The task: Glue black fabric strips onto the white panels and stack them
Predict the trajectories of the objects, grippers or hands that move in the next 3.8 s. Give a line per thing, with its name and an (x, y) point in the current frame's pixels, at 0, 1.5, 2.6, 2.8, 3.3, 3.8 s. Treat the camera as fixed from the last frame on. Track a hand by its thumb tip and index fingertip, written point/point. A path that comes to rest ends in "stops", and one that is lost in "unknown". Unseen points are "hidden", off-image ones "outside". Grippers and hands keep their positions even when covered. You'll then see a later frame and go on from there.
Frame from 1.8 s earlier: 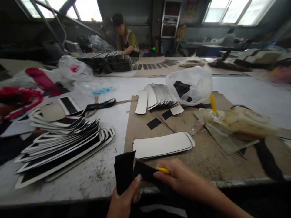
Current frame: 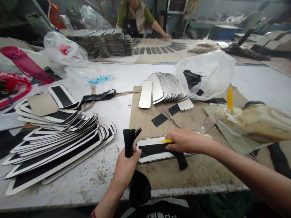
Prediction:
yellow-handled glue brush: (169, 141) (199, 133) (214, 155) (212, 160) (211, 154) (217, 161)
bundle of black fabric strips: (131, 151) (125, 151) (115, 161) (110, 157) (111, 160) (114, 163)
long white panel: (169, 149) (159, 150) (164, 150) (159, 152) (160, 156) (162, 158)
black fabric strip: (168, 149) (157, 151) (165, 148) (159, 151) (159, 154) (161, 157)
left hand: (142, 148)/(137, 151) (140, 152)/(131, 153) (128, 157)/(126, 156) (126, 157)/(124, 155) (130, 161)/(125, 156) (132, 163)/(129, 160)
right hand: (170, 147)/(173, 147) (192, 133)/(196, 138) (194, 144)/(199, 148) (192, 146)/(199, 153) (194, 149)/(195, 153) (206, 147)/(203, 153)

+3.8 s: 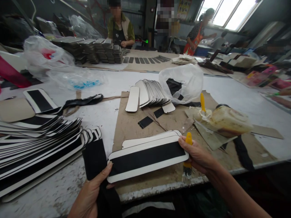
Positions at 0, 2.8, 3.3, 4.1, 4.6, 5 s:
yellow-handled glue brush: (188, 151) (237, 118) (224, 102) (222, 107) (174, 144) (152, 148)
bundle of black fabric strips: (95, 165) hidden hidden hidden (113, 158) (111, 158)
long white panel: (147, 158) (136, 129) stops
black fabric strip: (147, 158) (136, 129) stops
right hand: (179, 140)/(179, 147) (249, 103)/(232, 113) (220, 95)/(220, 100) (223, 100)/(220, 105) (178, 137)/(177, 139) (156, 140)/(155, 143)

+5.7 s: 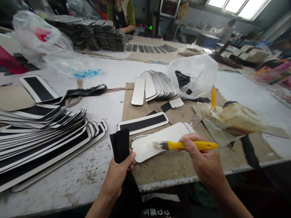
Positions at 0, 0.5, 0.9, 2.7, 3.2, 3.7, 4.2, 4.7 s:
yellow-handled glue brush: (184, 145) (194, 138) (203, 135) hidden (209, 158) (207, 141) (158, 138) (151, 137)
bundle of black fabric strips: (121, 150) (120, 153) (120, 151) hidden hidden (107, 164) (118, 154) (120, 151)
black fabric strip: hidden hidden hidden hidden (188, 153) (190, 145) (157, 152) (156, 149)
right hand: (183, 139)/(180, 144) (194, 135)/(192, 139) (201, 133)/(199, 135) unknown

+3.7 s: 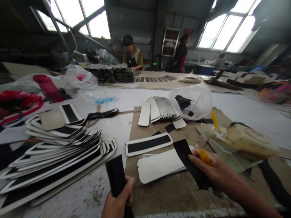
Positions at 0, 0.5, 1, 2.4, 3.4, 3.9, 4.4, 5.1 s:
yellow-handled glue brush: (206, 159) (163, 157) (156, 155) (185, 148) (191, 145) (207, 147) (212, 160) (209, 160)
bundle of black fabric strips: (117, 179) (126, 171) (128, 168) (130, 166) hidden hidden (118, 168) (118, 174)
long white panel: (165, 164) (165, 164) (165, 164) (163, 164) (161, 164) (161, 159) (164, 167) (168, 165)
black fabric strip: (192, 163) (163, 172) (163, 169) (163, 165) (161, 165) (160, 159) (164, 167) (168, 165)
left hand: (134, 175)/(132, 180) (139, 169)/(138, 173) (139, 170)/(139, 174) (144, 166)/(138, 173) unknown
right hand: (188, 156)/(192, 165) (155, 165)/(164, 167) (151, 163)/(159, 164) (181, 150)/(184, 151) (187, 145)/(189, 147) (192, 136)/(196, 143) (194, 152)/(199, 158) (193, 152)/(199, 159)

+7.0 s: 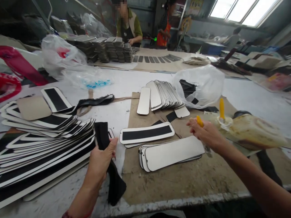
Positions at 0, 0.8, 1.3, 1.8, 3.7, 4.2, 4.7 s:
yellow-handled glue brush: (202, 128) (180, 154) (210, 149) (201, 159) (165, 167) (220, 179) (219, 159)
bundle of black fabric strips: (105, 148) (138, 160) (136, 156) (137, 156) hidden hidden hidden
black fabric strip: hidden hidden hidden hidden (153, 163) (202, 171) (209, 162)
left hand: (119, 137)/(114, 142) (148, 157)/(144, 158) (147, 157)/(137, 168) (146, 157)/(140, 164) unknown
right hand: (189, 119)/(188, 126) (176, 148)/(177, 149) (205, 145)/(204, 146) (193, 153)/(193, 153) (151, 169)/(163, 176) (217, 151)/(198, 153) (203, 156)/(211, 166)

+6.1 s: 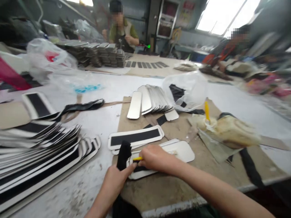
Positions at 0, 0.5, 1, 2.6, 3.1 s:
yellow-handled glue brush: (143, 158) (163, 156) (188, 150) (193, 144) (225, 158)
long white panel: (161, 159) (161, 159) (161, 159) (161, 159) (158, 167)
black fabric strip: (148, 166) (152, 161) (158, 161) (167, 157) (161, 175)
right hand: (140, 165)/(144, 160) (160, 165)/(163, 158) (183, 152)/(186, 153) (184, 150)/(189, 144) (195, 161)/(209, 156)

